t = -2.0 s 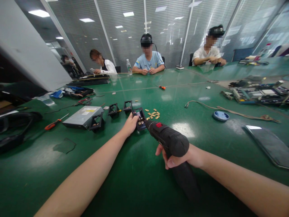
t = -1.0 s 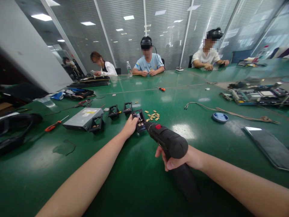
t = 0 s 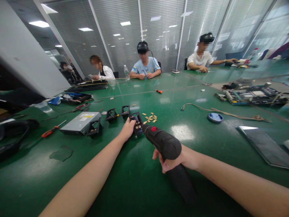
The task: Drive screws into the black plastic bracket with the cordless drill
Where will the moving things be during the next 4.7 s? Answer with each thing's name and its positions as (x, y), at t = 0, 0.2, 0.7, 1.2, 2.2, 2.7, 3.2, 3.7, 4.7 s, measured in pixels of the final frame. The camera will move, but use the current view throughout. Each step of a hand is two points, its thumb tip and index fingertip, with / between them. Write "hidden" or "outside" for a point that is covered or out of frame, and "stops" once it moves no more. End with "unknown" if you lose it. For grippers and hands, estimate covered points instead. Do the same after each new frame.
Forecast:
right hand: (162, 174)/(156, 161) (163, 175)/(156, 161) (163, 175)/(157, 162) (163, 176)/(158, 162) (165, 175)/(149, 153) (168, 175)/(148, 150) (165, 175)/(150, 157) stops

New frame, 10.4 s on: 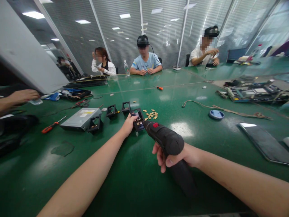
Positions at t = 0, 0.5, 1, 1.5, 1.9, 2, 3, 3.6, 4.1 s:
right hand: (168, 171)/(155, 155) (166, 170)/(155, 155) (167, 168)/(149, 151) (168, 171)/(152, 155) (168, 171)/(152, 155) (168, 171)/(152, 155) (168, 172)/(152, 155) stops

